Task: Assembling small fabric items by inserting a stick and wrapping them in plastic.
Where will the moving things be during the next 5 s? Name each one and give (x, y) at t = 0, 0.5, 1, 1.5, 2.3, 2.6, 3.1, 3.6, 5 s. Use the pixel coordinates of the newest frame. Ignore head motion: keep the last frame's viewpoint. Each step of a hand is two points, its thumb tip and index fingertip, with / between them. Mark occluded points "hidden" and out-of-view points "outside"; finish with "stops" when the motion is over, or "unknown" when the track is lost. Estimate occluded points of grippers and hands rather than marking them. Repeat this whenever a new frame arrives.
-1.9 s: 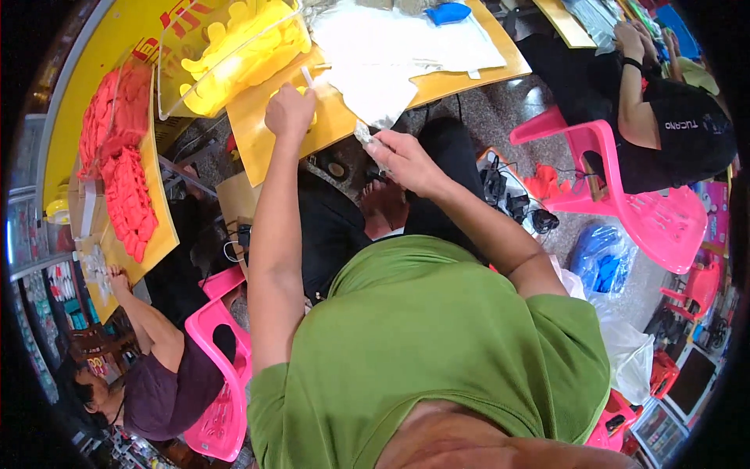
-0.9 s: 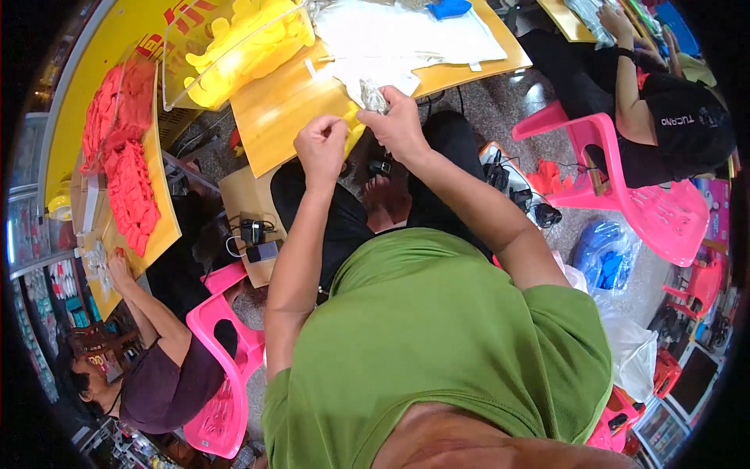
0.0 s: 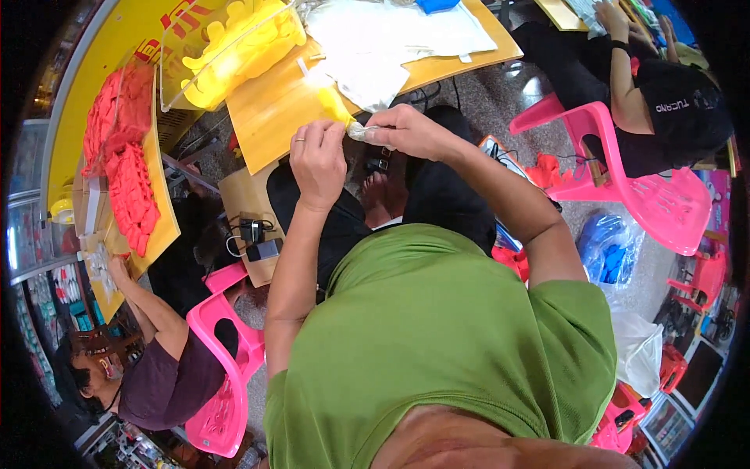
yellow fabric piece: (336, 109) (348, 120) (340, 130) (343, 137) (350, 140) (349, 145) (353, 151) (352, 151) (342, 143)
crumpled clear plastic packet: (361, 132) (369, 132) (369, 154) (371, 152) (376, 153) (374, 153) (371, 143) (373, 147) (347, 161)
left hand: (337, 132)/(338, 126) (352, 143)/(352, 138) (350, 149)/(345, 150) (353, 154)/(348, 158) (353, 151)/(350, 144) (348, 163)/(347, 156) (359, 170)/(355, 160) (351, 158)/(343, 162) (343, 155)/(339, 144)
right hand: (368, 136)/(369, 142) (359, 133)/(362, 135) (358, 140)/(356, 140) (360, 137)/(360, 135) (364, 152)/(357, 133) (363, 155)/(359, 131) (360, 151)/(361, 143) (364, 150)/(366, 142) (357, 162)/(351, 146)

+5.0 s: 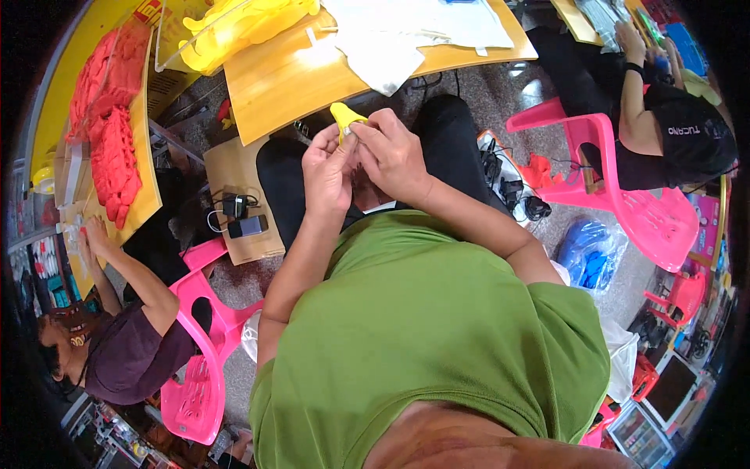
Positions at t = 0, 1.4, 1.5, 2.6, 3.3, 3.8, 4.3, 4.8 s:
yellow fabric piece: (347, 120) (356, 124) (352, 122) (355, 127) (354, 126) (353, 133) (358, 133) (356, 143)
crumpled clear plastic packet: (350, 140) (356, 164) (355, 162) (359, 170) (362, 171) (361, 176) (364, 179) (357, 182)
left hand: (347, 133)/(342, 121) (342, 143)/(352, 132) (341, 140)/(351, 129) (349, 149)/(357, 137) (350, 147)/(355, 134) (353, 150)/(354, 142) (353, 149)/(351, 139) (349, 158)/(348, 147)
right hand: (361, 141)/(357, 124) (371, 139)/(373, 137) (373, 138)/(376, 134) (368, 146)/(371, 143) (371, 147)/(370, 141) (378, 155)/(380, 154) (374, 159)/(378, 156) (365, 172)/(370, 169)

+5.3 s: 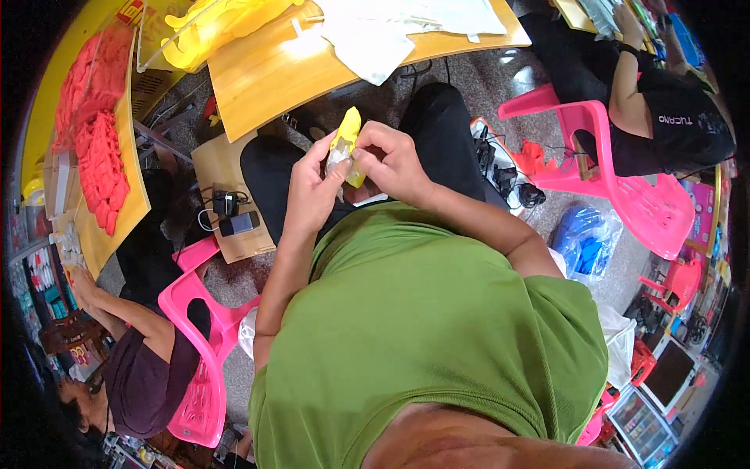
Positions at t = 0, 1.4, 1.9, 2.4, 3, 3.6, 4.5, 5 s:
yellow fabric piece: (348, 132) (374, 208) (380, 217) (390, 213) (394, 219) (391, 214) (366, 156) (349, 165)
crumpled clear plastic packet: (340, 158) (369, 180) (387, 187) (393, 181) (380, 197) (380, 191) (386, 167) (382, 182)
left hand: (350, 157)/(351, 136) (359, 186)/(337, 162) (359, 204)/(365, 202) (377, 216)/(381, 207) (377, 223)/(380, 216) (368, 215)/(376, 208) (370, 181)/(363, 185) (367, 188)/(361, 189)
right hand: (361, 155)/(364, 153) (372, 185)/(367, 182) (394, 184)/(384, 185) (398, 181)/(390, 179) (383, 205)/(370, 192) (383, 212)/(369, 190) (370, 175)/(379, 165) (377, 188)/(369, 176)

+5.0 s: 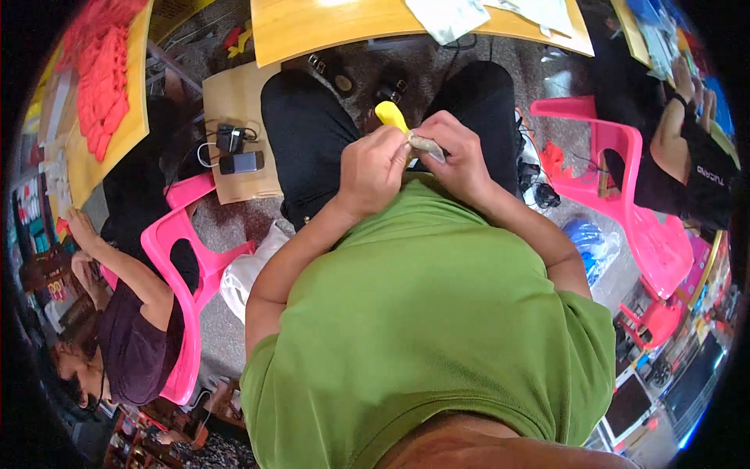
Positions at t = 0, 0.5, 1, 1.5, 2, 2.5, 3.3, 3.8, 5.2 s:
yellow fabric piece: (393, 118) (382, 116) (377, 118) (377, 119) (380, 123) (377, 126) (385, 123) (362, 114) (385, 122)
crumpled clear plastic packet: (425, 145) (403, 149) (402, 144) (401, 144) (402, 145) (396, 145) (402, 136) (382, 126) (390, 147)
left hand: (408, 148)/(400, 148) (386, 139)/(382, 149) (394, 145)/(387, 148) (391, 147)/(385, 151) (394, 151)/(387, 153) (395, 155)/(390, 156) (388, 150)/(383, 154) (365, 133)/(368, 140) (394, 136)/(388, 110)
right hand: (417, 150)/(414, 135) (413, 151)/(406, 131) (410, 144)/(397, 129) (406, 151)/(400, 137) (405, 151)/(411, 147) (404, 152)/(412, 148) (395, 140)/(408, 141) (393, 137)/(399, 132) (406, 139)/(409, 134)

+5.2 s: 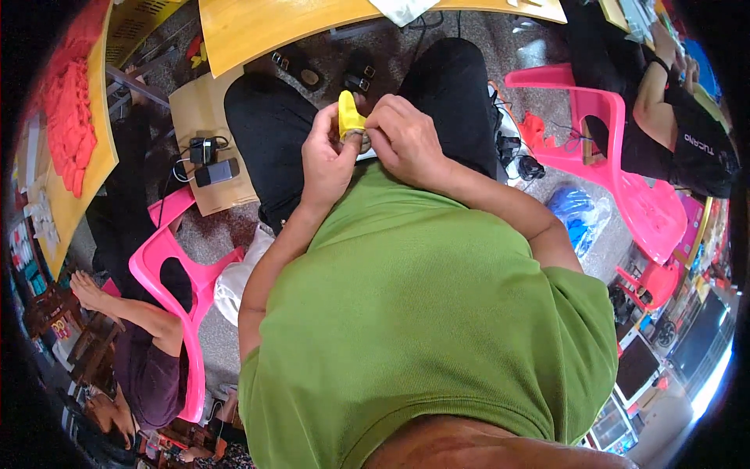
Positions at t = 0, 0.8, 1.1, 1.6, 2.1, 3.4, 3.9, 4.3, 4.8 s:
yellow fabric piece: (349, 115) (388, 87) (404, 109) (442, 128) (401, 138) (380, 148) (371, 152) (373, 154) (386, 165)
crumpled clear plastic packet: (357, 140) (388, 117) (413, 126) (444, 142) (414, 128) (390, 129) (389, 135) (390, 138) (410, 125)
left hand: (361, 127)/(352, 102) (329, 115)/(339, 105) (332, 125)/(341, 118) (352, 133)/(360, 130) (396, 140)/(391, 105) (389, 158)/(380, 132) (382, 161)/(378, 144) (381, 159)/(374, 147) (388, 173)/(384, 159)
right hand: (373, 130)/(375, 124) (406, 116)/(402, 82) (429, 129)/(421, 112) (470, 140)/(451, 123) (433, 126)/(414, 131) (398, 161)/(386, 143) (398, 156)/(398, 144) (398, 155)/(404, 147) (399, 162)/(406, 157)

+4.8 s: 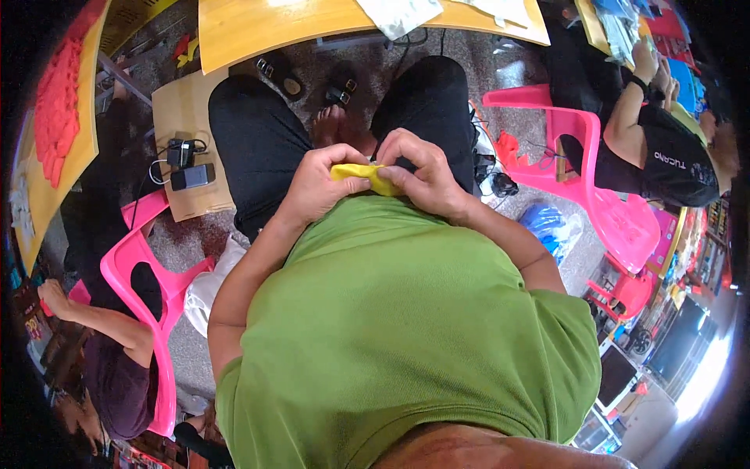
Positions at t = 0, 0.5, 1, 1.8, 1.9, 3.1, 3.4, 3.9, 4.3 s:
yellow fabric piece: (367, 176) (384, 119) (345, 128) (351, 126) (344, 138) (346, 131) (338, 132) (334, 123) (336, 126)
crumpled clear plastic packet: (394, 137) (418, 123) (365, 130) (349, 151) (349, 151) (341, 157) (336, 155) (327, 141) (338, 144)
left hand: (369, 185)/(364, 170) (363, 170)/(356, 125) (358, 181)/(375, 133) (336, 142)/(350, 124) (336, 135)/(348, 128) (347, 157)/(345, 128) (348, 147)/(342, 129) (335, 136)/(332, 126) (339, 140)/(331, 131)
right hand: (381, 174)/(388, 168) (396, 150)/(400, 116) (377, 144)/(368, 123) (387, 147)/(370, 127) (386, 157)/(366, 141) (374, 154)/(370, 141) (370, 153)/(366, 144) (360, 148)/(359, 141) (361, 147)/(361, 141)

